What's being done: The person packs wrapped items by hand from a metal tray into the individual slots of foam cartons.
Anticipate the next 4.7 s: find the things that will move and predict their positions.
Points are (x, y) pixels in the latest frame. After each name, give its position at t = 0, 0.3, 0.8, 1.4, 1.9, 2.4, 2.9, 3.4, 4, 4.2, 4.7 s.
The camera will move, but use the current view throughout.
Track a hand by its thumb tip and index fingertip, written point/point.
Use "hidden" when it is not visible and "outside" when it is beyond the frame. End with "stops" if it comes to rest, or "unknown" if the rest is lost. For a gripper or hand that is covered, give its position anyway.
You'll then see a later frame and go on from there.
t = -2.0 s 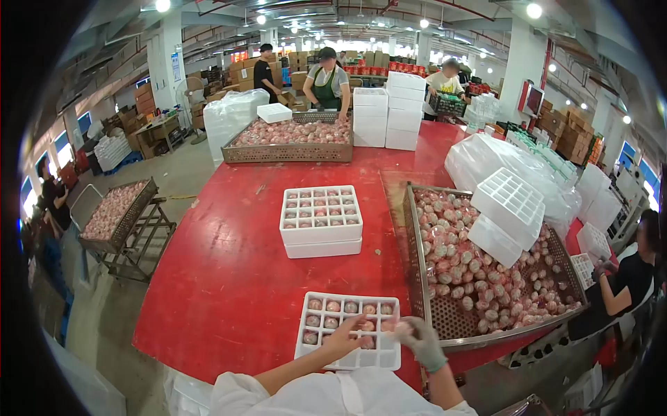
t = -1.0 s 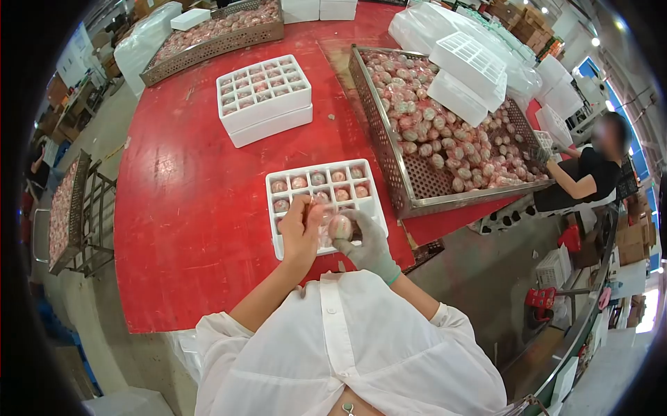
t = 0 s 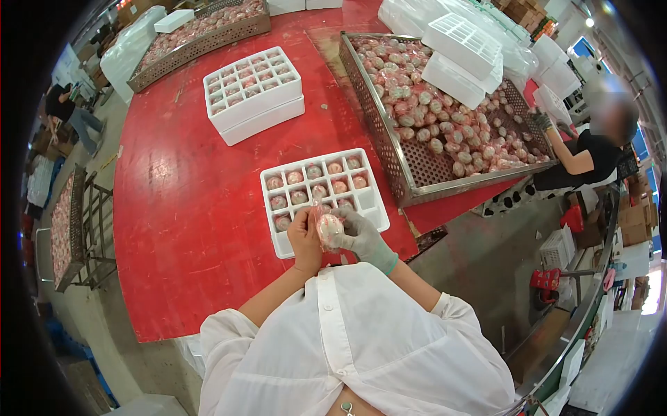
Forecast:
egg in red-printed wrapper: (329, 229) (341, 223) (360, 224) (364, 200) stops
egg in red-printed wrapper: hidden hidden hidden hidden hidden hidden hidden (457, 155) (380, 237) (368, 240) (345, 240)
left hand: (314, 210)/(320, 216) (330, 223)/(336, 219) (354, 227)/(353, 213) (361, 221)/(363, 205) (350, 241)/(354, 228) (352, 230)/(347, 227) (349, 242)/(353, 229) (347, 238)/(352, 224) (376, 251)/(377, 242) (360, 238)/(359, 234) (349, 228)/(343, 234)
right hand: (331, 240)/(327, 217) (347, 229)/(351, 205) (359, 233)/(365, 214) (365, 200)/(368, 196) (364, 198)/(364, 198) (468, 139)/(475, 130) (466, 134)/(468, 127) (463, 150)/(466, 144) (388, 256)/(389, 238) (376, 261)/(378, 241) (351, 257)/(353, 238)

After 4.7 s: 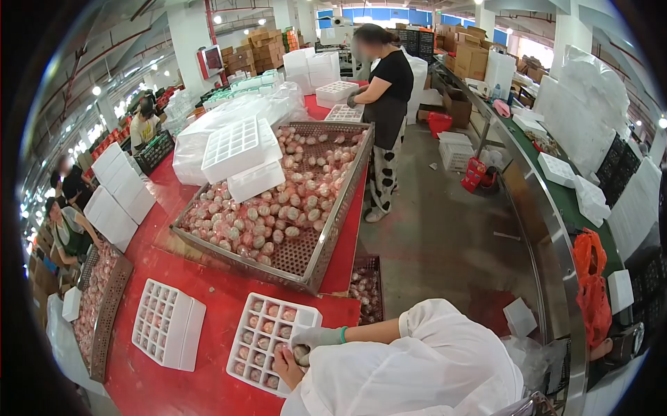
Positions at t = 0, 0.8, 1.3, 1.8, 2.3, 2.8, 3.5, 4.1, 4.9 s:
egg in red-printed wrapper: (300, 354) (295, 357) (289, 350) (288, 368) (288, 387) (286, 394) (287, 382) stops
egg in red-printed wrapper: hidden hidden hidden hidden hidden hidden hidden (303, 212) (266, 340)
left hand: (287, 348)/(289, 353) (280, 352)/(289, 348) (277, 360)/(282, 358) (288, 382)/(283, 380) (298, 400)/(285, 396) (300, 397)/(288, 397) (296, 395)/(283, 397) (285, 394)/(281, 393) (257, 342)/(258, 343)
right hand: (306, 360)/(296, 350) (290, 355)/(285, 351) (285, 357)/(277, 342) (285, 375)/(275, 366) (287, 387)/(276, 385) (297, 396)/(292, 390) (308, 219)/(311, 218) (303, 212)/(304, 209) (273, 344)/(262, 337)

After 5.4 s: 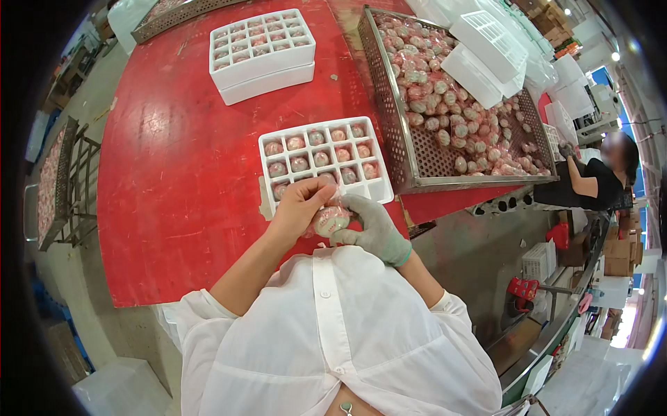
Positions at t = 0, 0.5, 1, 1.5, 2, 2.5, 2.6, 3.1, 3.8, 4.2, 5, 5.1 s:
egg in red-printed wrapper: (330, 219) (325, 212) (320, 210) (306, 206) (311, 208) stops
egg in red-printed wrapper: hidden hidden hidden hidden hidden (428, 103) (433, 111) (439, 147) (362, 209) (361, 226) (345, 236) (344, 231)
left hand: (334, 189)/(331, 198) (309, 193)/(316, 195) (309, 224)/(313, 215) (290, 226)/(290, 210) (295, 233)/(303, 211) (303, 228)/(305, 213) (302, 228)/(304, 213) (300, 235)/(300, 214) (347, 207)/(347, 200) (358, 212)/(352, 217) (336, 202)/(334, 208) (330, 201)/(331, 208)
right hand: (334, 237)/(332, 203) (322, 226)/(325, 201) (317, 214)/(323, 199) (309, 211)/(309, 209) (411, 113)/(410, 111) (430, 108)/(437, 92) (429, 115)/(438, 104) (439, 145)/(446, 141) (357, 224)/(362, 199) (356, 243)/(366, 214) (344, 253)/(346, 225) (343, 248)/(345, 225)

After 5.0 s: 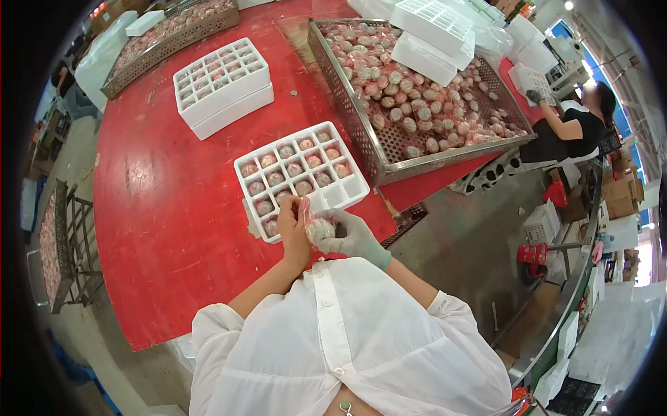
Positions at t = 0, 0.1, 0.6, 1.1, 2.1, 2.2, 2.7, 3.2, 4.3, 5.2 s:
egg in red-printed wrapper: (319, 229) (318, 226) (326, 220) (320, 210) (302, 213) stops
egg in red-printed wrapper: hidden hidden hidden hidden hidden hidden hidden hidden (360, 160) (352, 189)
left hand: (305, 200)/(305, 206) (299, 201)/(302, 207) (316, 220)/(320, 215) (313, 222)/(310, 208) (306, 225)/(305, 213) (305, 225)/(306, 215) (307, 226)/(313, 205) (303, 226)/(312, 205) (352, 154)/(351, 156) (337, 187)/(341, 186)
right hand: (319, 243)/(317, 218) (317, 239)/(317, 219) (326, 227)/(329, 202) (316, 214)/(324, 197) (305, 209)/(306, 208) (304, 210)/(305, 209) (409, 135)/(412, 131) (406, 149)/(407, 146) (364, 170)/(351, 154) (357, 194)/(350, 175)

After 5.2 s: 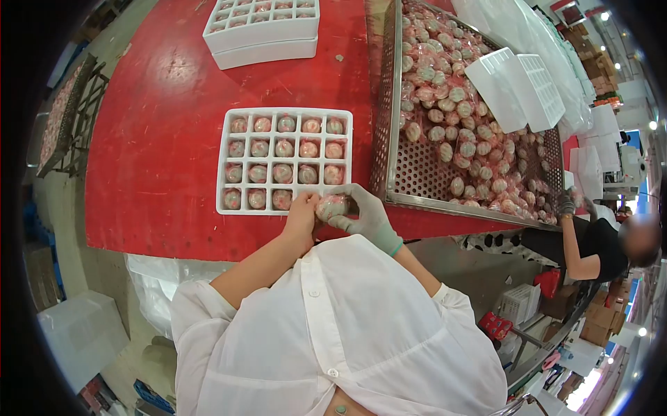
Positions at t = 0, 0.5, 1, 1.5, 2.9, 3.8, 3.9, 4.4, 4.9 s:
egg in red-printed wrapper: (331, 208) (321, 199) (308, 199) (302, 197) stops
egg in red-printed wrapper: hidden hidden hidden hidden (360, 183) (331, 206) (332, 208) (339, 210) (331, 200)
left hand: (319, 194)/(324, 195) (304, 214)/(304, 203) (289, 223)/(289, 206) (293, 222)/(302, 199) (342, 194)/(340, 170) (326, 175)/(321, 184) (328, 180)/(333, 187) (325, 209)/(330, 207) (323, 214)/(324, 208)
right hand: (330, 220)/(335, 193) (314, 204)/(322, 187) (310, 202)/(310, 196) (321, 200)/(320, 194) (357, 199)/(361, 163) (334, 225)/(335, 193) (333, 226)/(334, 193) (337, 216)/(344, 197) (333, 200)/(338, 185)

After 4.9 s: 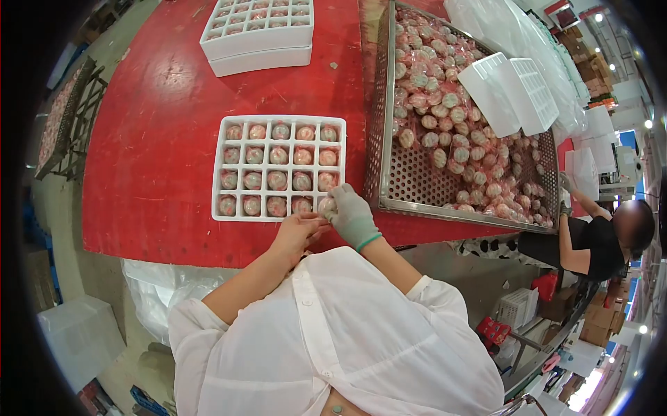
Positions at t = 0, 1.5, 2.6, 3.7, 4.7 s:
white foam carton with slots: (278, 167) (257, 152) outside stops
egg in red-printed wrapper: (327, 207) (313, 191) (313, 191) hidden hidden
large clear plastic bag of foam cartons: (162, 291) (162, 291) (162, 291) (162, 291) (150, 304)
left hand: (319, 221)/(320, 215) (197, 175)/(201, 167) (187, 24)/(196, 24) (243, 334)/(235, 326) (163, 295)/(167, 295)
right hand: (329, 206)/(333, 192) (322, 193)/(319, 170) (314, 19)/(321, 17) (377, 189)/(386, 174) (149, 308)/(142, 303)

